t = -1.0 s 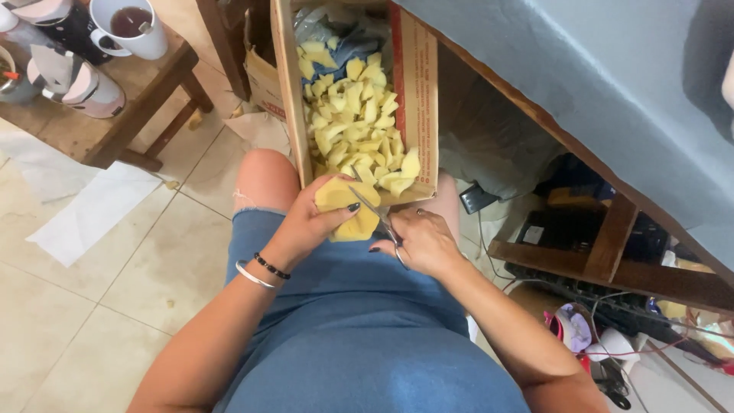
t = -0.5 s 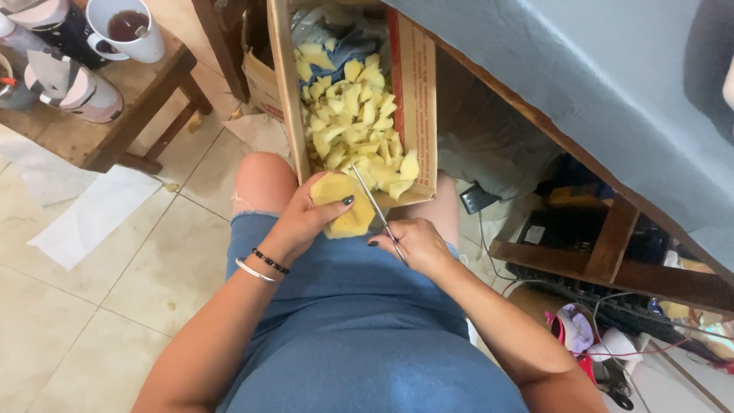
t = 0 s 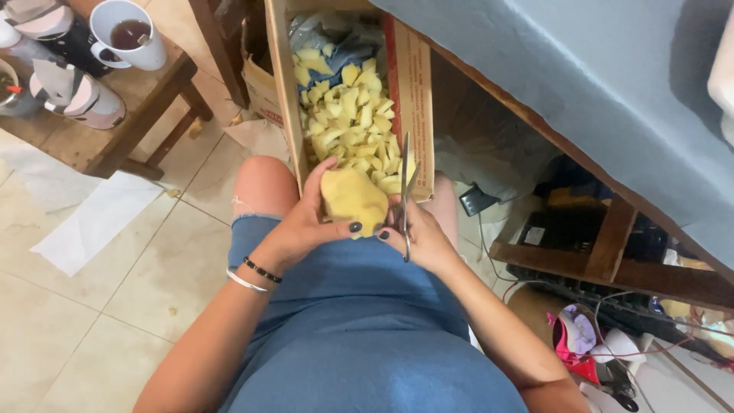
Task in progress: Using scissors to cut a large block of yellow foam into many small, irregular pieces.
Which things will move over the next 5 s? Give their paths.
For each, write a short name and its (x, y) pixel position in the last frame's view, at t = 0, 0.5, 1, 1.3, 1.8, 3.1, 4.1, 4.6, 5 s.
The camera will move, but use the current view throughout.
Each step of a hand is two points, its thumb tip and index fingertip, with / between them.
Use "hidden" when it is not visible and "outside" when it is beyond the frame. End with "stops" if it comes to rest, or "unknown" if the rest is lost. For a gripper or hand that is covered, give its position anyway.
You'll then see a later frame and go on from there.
yellow foam block: (353, 201) (355, 211) (351, 219) (351, 218) (352, 212) (353, 223) (344, 211) (353, 201) (358, 209)
metal scissors: (405, 200) (391, 213) (384, 222) (378, 218) (375, 213) (401, 201) (375, 213) (392, 199) (395, 200)
left hand: (358, 232)/(333, 160) (370, 231)/(353, 169) (359, 226)/(357, 198) (360, 223)/(360, 199) (360, 216)/(355, 202) (368, 232)/(357, 185) (351, 208)/(349, 191) (372, 238)/(356, 162) (364, 241)/(350, 161)
right hand: (378, 232)/(385, 204) (371, 237)/(369, 232) (379, 263)/(398, 232) (371, 252)/(395, 233) (371, 240)/(395, 229) (379, 225)/(378, 217) (374, 238)/(398, 237) (375, 225)/(386, 219) (367, 219)/(357, 204)

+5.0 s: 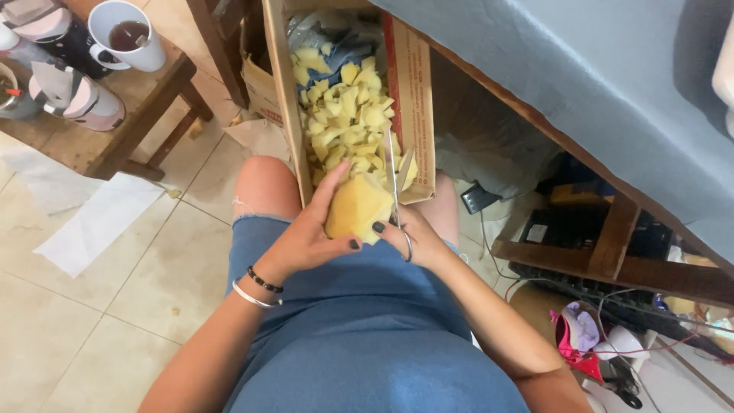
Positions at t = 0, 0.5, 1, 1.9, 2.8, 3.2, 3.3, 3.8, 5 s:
yellow foam block: (359, 209) (341, 200) (343, 203) (343, 214) (344, 217) (342, 210) (340, 213) (354, 231) (349, 217)
metal scissors: (397, 200) (385, 222) (372, 219) (381, 227) (372, 214) (387, 208) (396, 208) (395, 207) (379, 221)
left hand: (365, 242)/(351, 160) (348, 212)/(332, 172) (354, 209)/(338, 174) (346, 231)/(342, 184) (353, 213)/(349, 208) (349, 219)/(342, 180) (346, 223)/(333, 182) (372, 272)/(365, 197) (354, 218)/(355, 206)
right hand: (369, 219)/(358, 204) (377, 256)/(395, 233) (360, 239)/(377, 241) (368, 259)/(392, 234) (375, 239)/(399, 229) (382, 235)/(400, 235) (386, 233)/(400, 231) (369, 241)/(380, 231) (371, 253)/(397, 236)

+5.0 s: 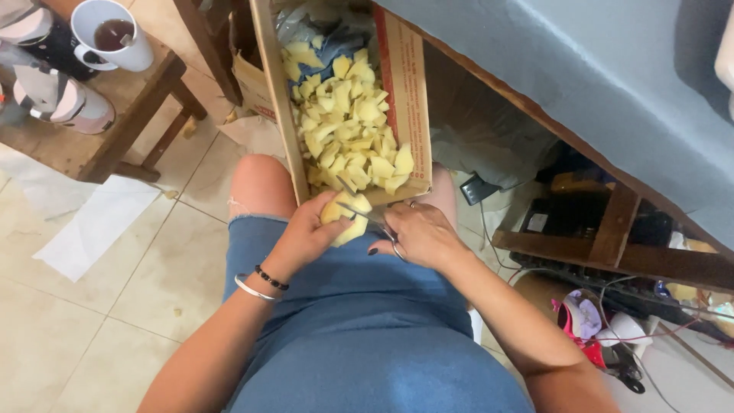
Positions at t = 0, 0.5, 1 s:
left hand: (349, 218)/(351, 205) (348, 199)/(349, 196) (348, 213)/(350, 205)
right hand: (369, 252)/(395, 234) (366, 234)/(393, 230) (365, 245)/(389, 232)

